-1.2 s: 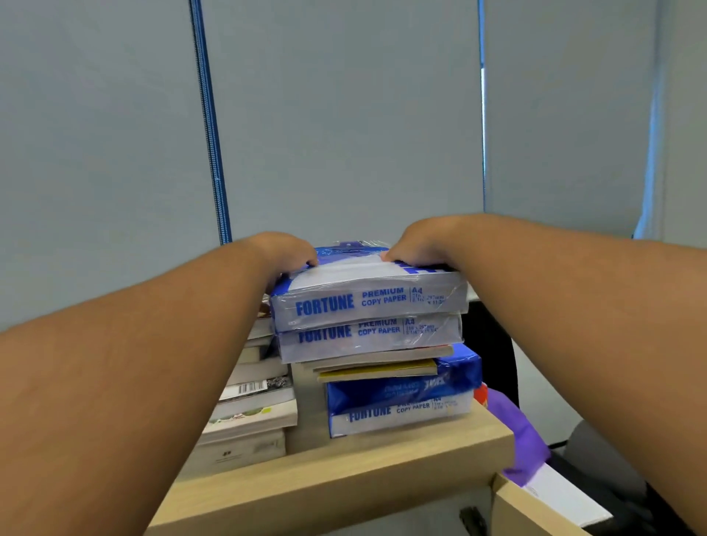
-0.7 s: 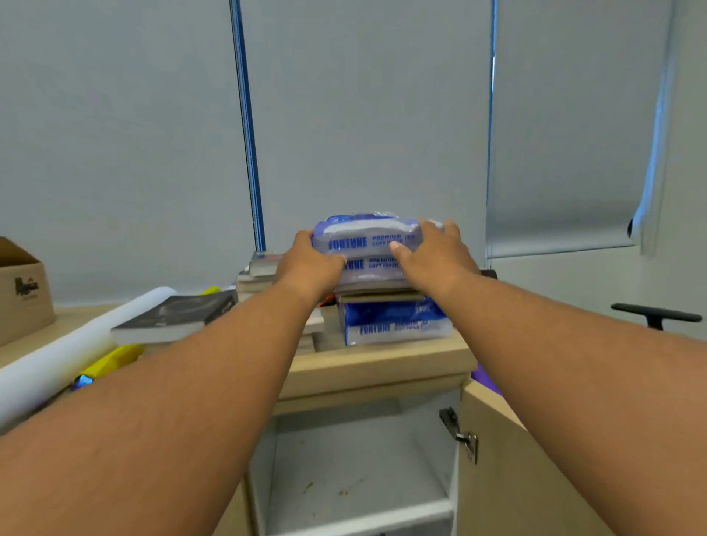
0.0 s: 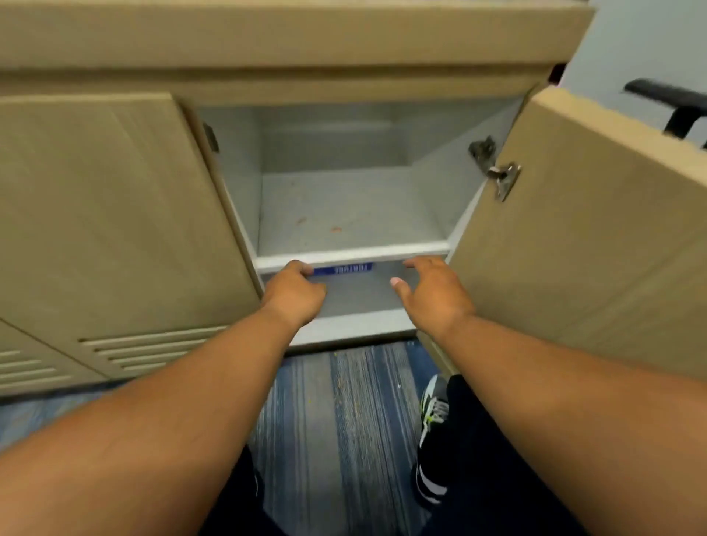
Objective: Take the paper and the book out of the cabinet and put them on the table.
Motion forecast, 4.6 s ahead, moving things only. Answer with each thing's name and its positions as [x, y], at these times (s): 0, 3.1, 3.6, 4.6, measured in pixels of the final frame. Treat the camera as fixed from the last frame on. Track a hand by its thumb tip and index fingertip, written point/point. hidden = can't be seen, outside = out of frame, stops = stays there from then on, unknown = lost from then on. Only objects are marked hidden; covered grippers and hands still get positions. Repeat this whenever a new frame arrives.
blue Fortune paper ream: hidden [330, 254] [340, 274] [346, 325]
left hand: [321, 286]/[312, 272] [327, 343]/[325, 316] [330, 283]/[333, 294] [315, 324]/[322, 331]
right hand: [395, 277]/[406, 263] [365, 254]/[371, 258] [342, 313]/[342, 325] [371, 317]/[368, 327]

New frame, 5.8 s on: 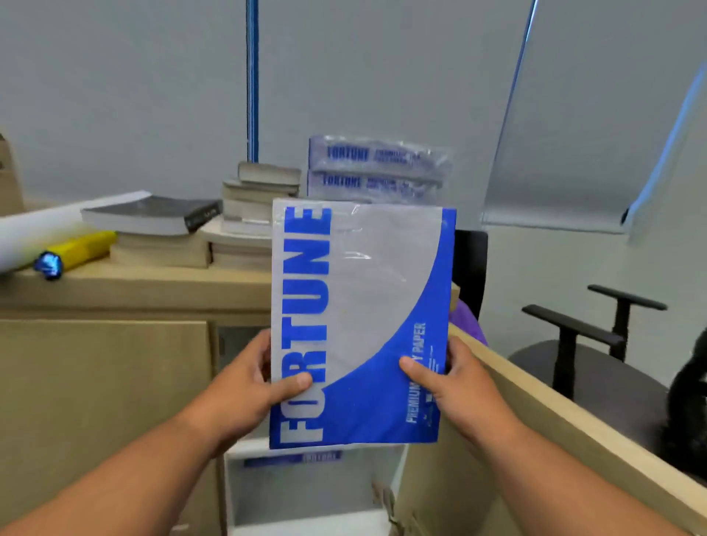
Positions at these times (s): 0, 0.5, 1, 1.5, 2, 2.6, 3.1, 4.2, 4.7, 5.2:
blue Fortune paper ream: [359, 323] [390, 57] [377, 140] [378, 137] [378, 137] hidden hidden hidden hidden hidden
left hand: [310, 382]/[304, 341] [339, 71]/[337, 79] [333, 123]/[334, 135] [307, 133]/[318, 144] [317, 341]/[316, 334] [282, 473]/[278, 468] [277, 517]/[274, 512] outside/[273, 531] outside/[275, 535] outside/[279, 534]
right hand: [401, 362]/[414, 342] [432, 66]/[441, 90] [409, 128]/[416, 146] [437, 133]/[430, 147] [382, 340]/[384, 333] [345, 458]/[348, 460] [313, 489]/[324, 487] unknown

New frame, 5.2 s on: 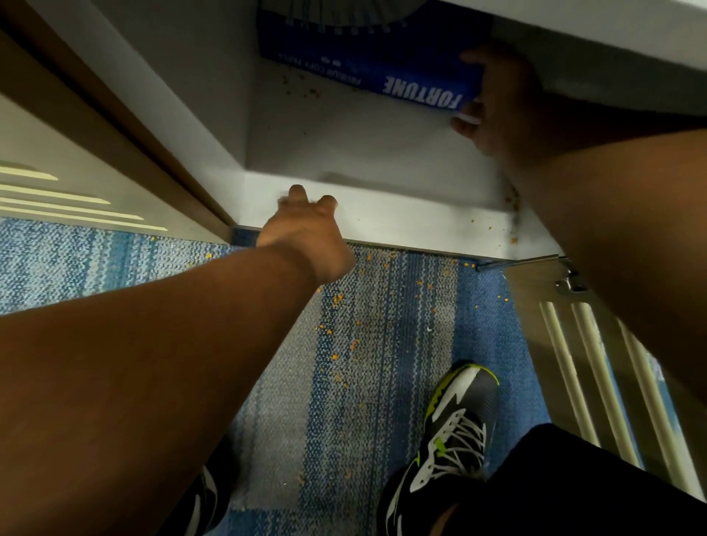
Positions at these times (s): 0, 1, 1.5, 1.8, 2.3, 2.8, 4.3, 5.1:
blue Fortune paper ream with teal patch: [373, 53] [379, 133] [394, 150] [423, 115] [426, 119] [463, 221] hidden hidden
left hand: [335, 248]/[327, 199] [354, 137]/[358, 146] [335, 183]/[324, 167] [354, 131]/[315, 125] [344, 176]/[320, 125] [306, 335]/[274, 235] unknown
right hand: [451, 57]/[455, 69] [438, 180]/[423, 208] [425, 194]/[426, 198] unknown

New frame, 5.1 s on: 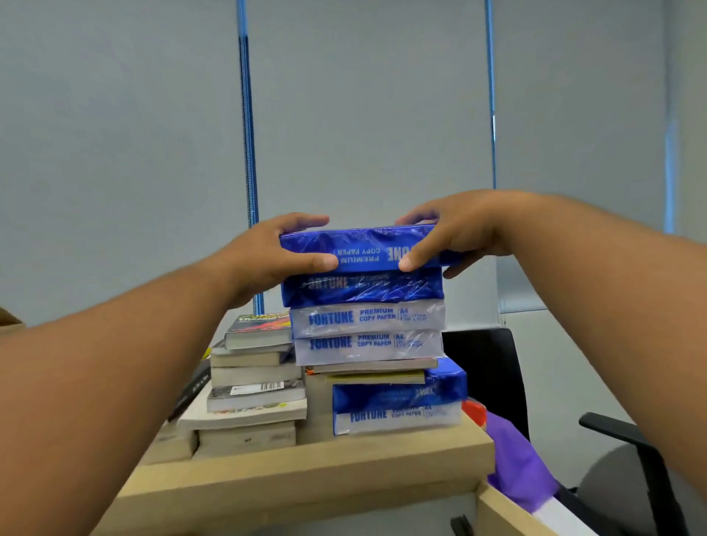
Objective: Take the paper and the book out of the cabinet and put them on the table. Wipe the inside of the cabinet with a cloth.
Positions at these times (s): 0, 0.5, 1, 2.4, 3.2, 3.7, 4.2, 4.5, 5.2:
blue Fortune paper ream with teal patch: [370, 248] [361, 252] [375, 264] stops
dark cloth with orange trim: hidden hidden [325, 359] [325, 359] [334, 365] [336, 368] [291, 323] [286, 337] [289, 458]
left hand: [342, 259]/[334, 226] [315, 278]/[282, 224] [283, 521]/[283, 471] [232, 313]/[242, 309] [305, 354]/[316, 350] [305, 354]/[310, 352] [269, 289]/[273, 282] [251, 320]/[270, 305] [227, 314]/[229, 312]
right hand: [397, 266]/[395, 240] [388, 283]/[404, 231] [325, 497]/[333, 459] [233, 295]/[249, 302] [250, 311]/[252, 316] [247, 300]/[262, 312] [261, 294]/[286, 281] [260, 294]/[261, 283] [300, 427]/[283, 395]

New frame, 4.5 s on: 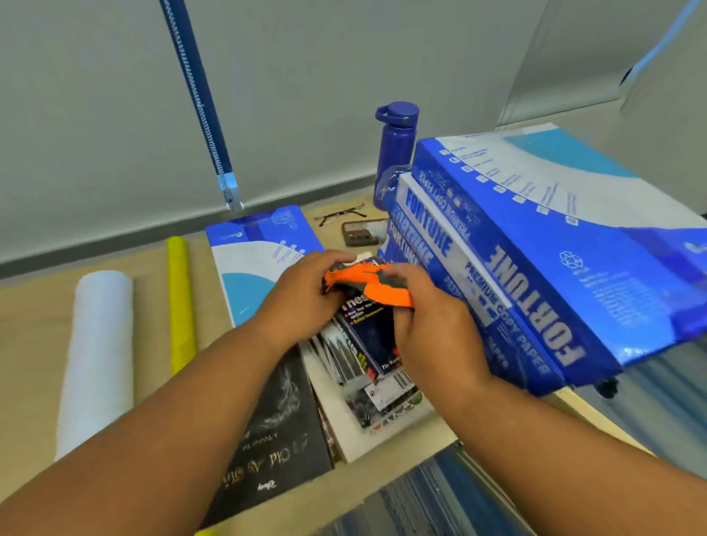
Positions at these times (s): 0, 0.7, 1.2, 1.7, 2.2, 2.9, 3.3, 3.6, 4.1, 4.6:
dark cloth with orange trim: [370, 284] [431, 425] [460, 472] [425, 441] [466, 497] [428, 374] [406, 343] [408, 328] [392, 318] [392, 345]
left hand: [339, 291]/[356, 260] [355, 339]/[337, 318] [419, 535]/[419, 508] [413, 468]/[405, 448] [464, 528]/[464, 531] [415, 464]/[408, 447] [400, 449]/[398, 442] [398, 442]/[393, 450] [394, 426]/[389, 427] [399, 428]/[387, 415]
right hand: [395, 298]/[382, 270] [493, 452]/[459, 419] [474, 476]/[478, 481] [438, 449]/[437, 455] [516, 529]/[480, 531] [442, 396]/[436, 390] [410, 369]/[406, 363] [415, 350]/[417, 346] [401, 339]/[400, 333] [403, 361]/[398, 359]

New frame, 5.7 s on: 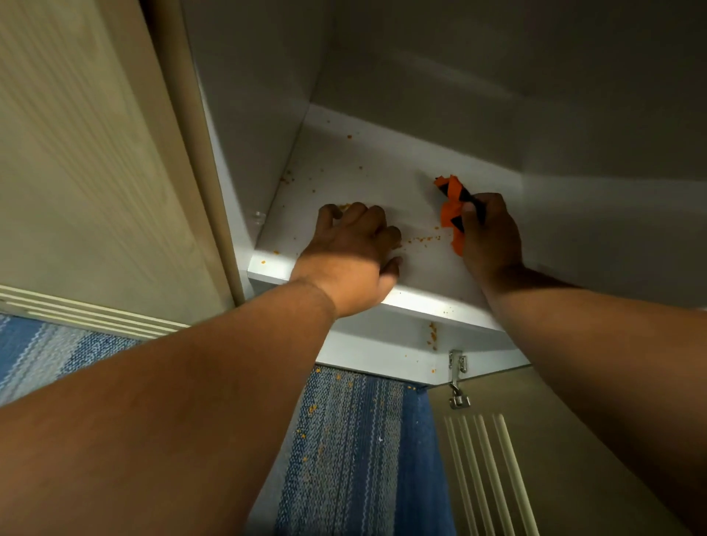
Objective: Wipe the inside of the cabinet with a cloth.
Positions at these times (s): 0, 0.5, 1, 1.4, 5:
dark cloth with orange trim: [455, 208] [510, 172] [437, 143] [428, 143] [330, 98]
left hand: [390, 263]/[382, 247] [396, 261]/[391, 240] [387, 253]/[387, 243] [391, 248]/[389, 233] [384, 190]/[382, 189]
right hand: [473, 201]/[469, 202] [523, 146]/[504, 169] [445, 144]/[439, 147] [428, 135]/[422, 144] [318, 90]/[315, 93]

